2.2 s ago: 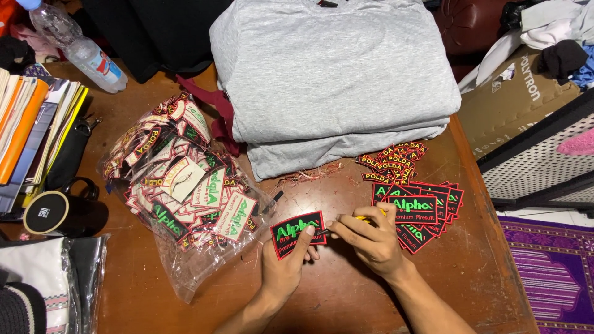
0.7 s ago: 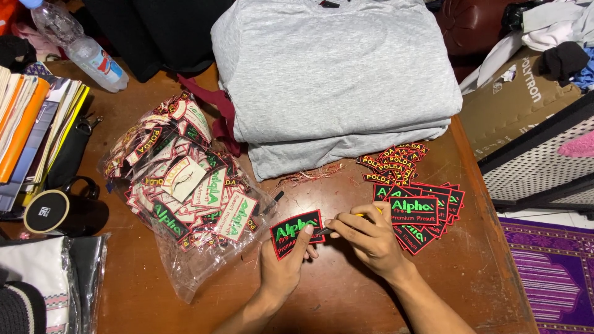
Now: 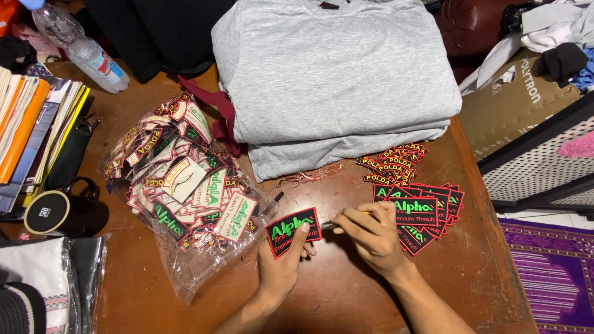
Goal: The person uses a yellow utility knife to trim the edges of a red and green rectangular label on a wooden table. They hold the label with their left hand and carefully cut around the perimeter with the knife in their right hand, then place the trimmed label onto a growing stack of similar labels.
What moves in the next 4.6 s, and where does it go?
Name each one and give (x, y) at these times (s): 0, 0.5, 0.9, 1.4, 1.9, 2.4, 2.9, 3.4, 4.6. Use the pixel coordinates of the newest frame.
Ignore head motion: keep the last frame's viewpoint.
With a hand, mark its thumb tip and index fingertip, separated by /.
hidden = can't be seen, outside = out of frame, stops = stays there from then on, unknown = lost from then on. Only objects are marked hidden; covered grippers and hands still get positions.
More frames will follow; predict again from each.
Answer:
black Alpha patch with red border: (293, 233) (292, 234) (294, 234) (296, 236) (289, 232) (293, 230) (292, 230) (304, 223) (313, 208)
yellow-handled thread snips: (347, 219) (333, 222) (333, 223) (345, 215) (331, 225) (330, 225) (332, 223) (350, 213) (351, 216)
left hand: (305, 227)/(312, 249) (303, 227)/(310, 236) (305, 228)/(312, 238) (309, 230)/(318, 237) (304, 227)/(313, 229) (306, 226)/(316, 233) (305, 225)/(314, 233) (315, 230)/(315, 243) (308, 223)/(312, 221)
right hand: (342, 227)/(334, 218) (329, 232)/(332, 215) (327, 232)/(331, 217) (341, 221)/(347, 203) (330, 233)/(329, 221) (331, 233)/(330, 222) (332, 230)/(333, 219) (347, 223)/(337, 213) (336, 229)/(331, 216)

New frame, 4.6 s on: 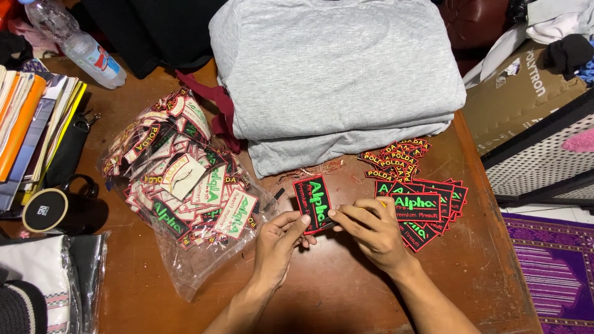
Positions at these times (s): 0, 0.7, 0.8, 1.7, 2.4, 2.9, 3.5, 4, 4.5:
black Alpha patch with red border: (314, 204) (312, 204) (312, 204) (310, 204) (310, 204) (298, 201) (304, 212) (310, 224) (304, 218)
left hand: (309, 220)/(313, 218) (309, 218)/(312, 219) (309, 218)/(311, 218) (309, 218)/(309, 220) (309, 218)/(309, 221) (305, 217)/(301, 213) (325, 230)/(314, 215) (316, 223)/(313, 222) (308, 219)/(302, 220)
right hand: (337, 226)/(332, 213) (338, 226)/(330, 214) (338, 226)/(329, 214) (337, 226)/(328, 216) (338, 227)/(329, 217) (354, 208)/(352, 198) (328, 227)/(332, 209) (331, 221)/(350, 235) (343, 209)/(339, 206)

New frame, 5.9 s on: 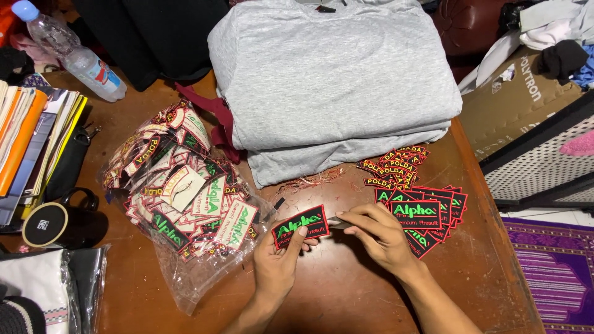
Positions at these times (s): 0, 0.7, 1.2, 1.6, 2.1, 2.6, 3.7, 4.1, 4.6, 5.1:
black Alpha patch with red border: (301, 227) (303, 230) (302, 228) (304, 229) (306, 230) (306, 231) (314, 227) (326, 236) stops
left hand: (304, 230)/(303, 226) (307, 232)/(309, 234) (305, 231)/(306, 231) (307, 233)/(308, 233) (309, 233)/(311, 231) (310, 234)/(312, 232) (306, 230)/(307, 226) (319, 238)/(319, 230) stops

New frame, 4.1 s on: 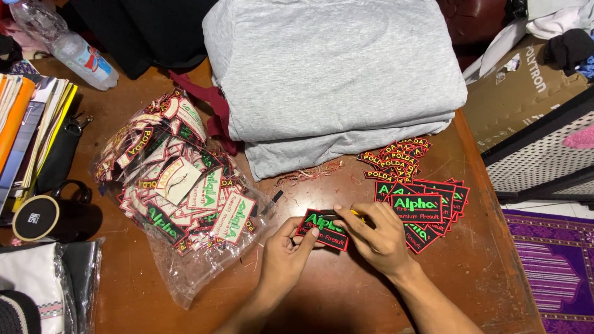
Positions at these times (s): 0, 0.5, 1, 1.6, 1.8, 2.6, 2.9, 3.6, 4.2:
black Alpha patch with red border: (325, 230) (326, 233) (324, 233) (328, 218) (324, 218) (317, 209) (312, 209) (306, 211) (304, 213)
yellow-handled thread snips: (343, 213) (343, 215) (338, 218) (360, 204) (352, 209) (331, 233) (335, 220) (333, 223) (332, 226)
left hand: (318, 232)/(318, 224) (320, 234)/(321, 228) (318, 232)/(319, 226) (307, 225)/(304, 221) (304, 226)/(298, 196) (301, 225)/(294, 211) (301, 226)/(299, 216) (316, 233)/(318, 220) (317, 236)/(318, 215)
right hand: (337, 224)/(337, 208) (335, 226)/(335, 210) (338, 223)/(333, 206) (352, 211)/(356, 196) (346, 216)/(350, 199) (326, 244)/(324, 226) (329, 235)/(327, 213) (329, 237)/(323, 216) (331, 237)/(324, 218)

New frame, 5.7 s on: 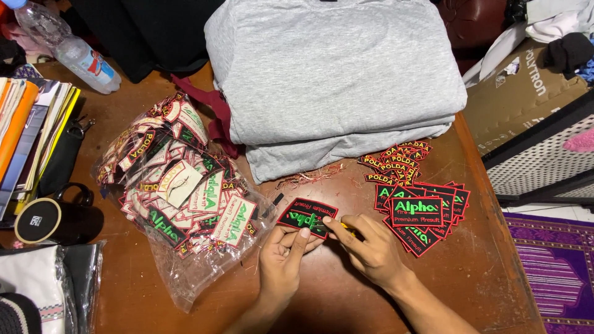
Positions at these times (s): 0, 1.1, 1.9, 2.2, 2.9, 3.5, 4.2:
yellow-handled thread snips: (340, 225) (338, 226) (336, 230) (333, 235) (339, 228) (341, 226) (340, 242)
right hand: (337, 236)/(328, 220) (339, 238)/(327, 223) (342, 240)/(327, 226) (342, 243)/(324, 233) (342, 237)/(331, 223) (337, 236)/(331, 217) (332, 243)/(331, 228)

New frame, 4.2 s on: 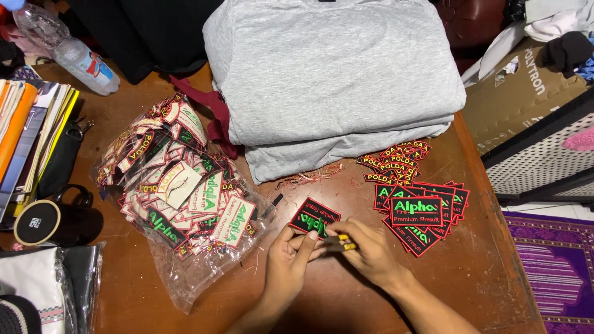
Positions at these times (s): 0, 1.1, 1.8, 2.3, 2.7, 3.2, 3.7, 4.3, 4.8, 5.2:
black Alpha patch with red border: (315, 220) (314, 221) (302, 211) (307, 214) (312, 215) (315, 219) (317, 220) (317, 221) (318, 219) (304, 209)
yellow-handled thread snips: (340, 242) (340, 240) (348, 219) (339, 221) (339, 220) (343, 221) (344, 221) (344, 222) (340, 223) (344, 219)
left hand: (316, 236)/(317, 230) (315, 235)/(316, 227) (300, 225)/(303, 227) (304, 227)/(305, 227) (305, 228)/(306, 223) (307, 228)/(309, 223) (308, 229)/(310, 224) (309, 230)/(312, 224) (307, 229)/(310, 223) (297, 223)/(298, 218)
right hand: (331, 244)/(330, 229) (332, 244)/(336, 233) (339, 231)/(346, 210) (335, 229)/(328, 219) (339, 227)/(328, 220) (331, 236)/(324, 225) (332, 236)/(324, 227) (333, 234)/(324, 227) (340, 227)/(334, 216) (339, 228)/(332, 217)

